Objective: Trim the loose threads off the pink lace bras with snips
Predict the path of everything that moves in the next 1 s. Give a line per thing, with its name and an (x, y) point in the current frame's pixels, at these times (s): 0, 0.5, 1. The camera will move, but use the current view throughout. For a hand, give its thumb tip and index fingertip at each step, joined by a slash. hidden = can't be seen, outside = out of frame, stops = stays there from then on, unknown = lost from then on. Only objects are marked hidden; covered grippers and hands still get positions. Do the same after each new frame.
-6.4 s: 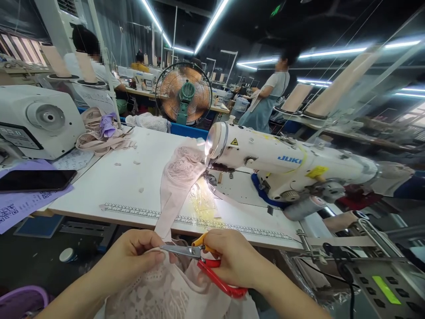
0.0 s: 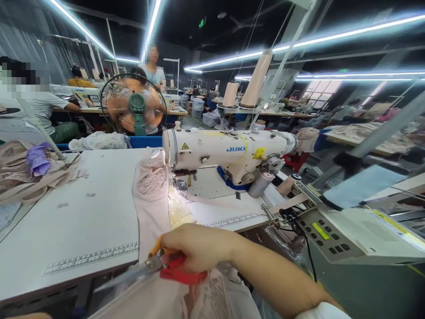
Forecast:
red and yellow handled scissors: (158, 263) (146, 248) (141, 237)
pink lace bra: hidden (168, 313) (172, 303)
right hand: (176, 272)/(174, 262) (163, 262)/(168, 249) (153, 259)/(160, 241)

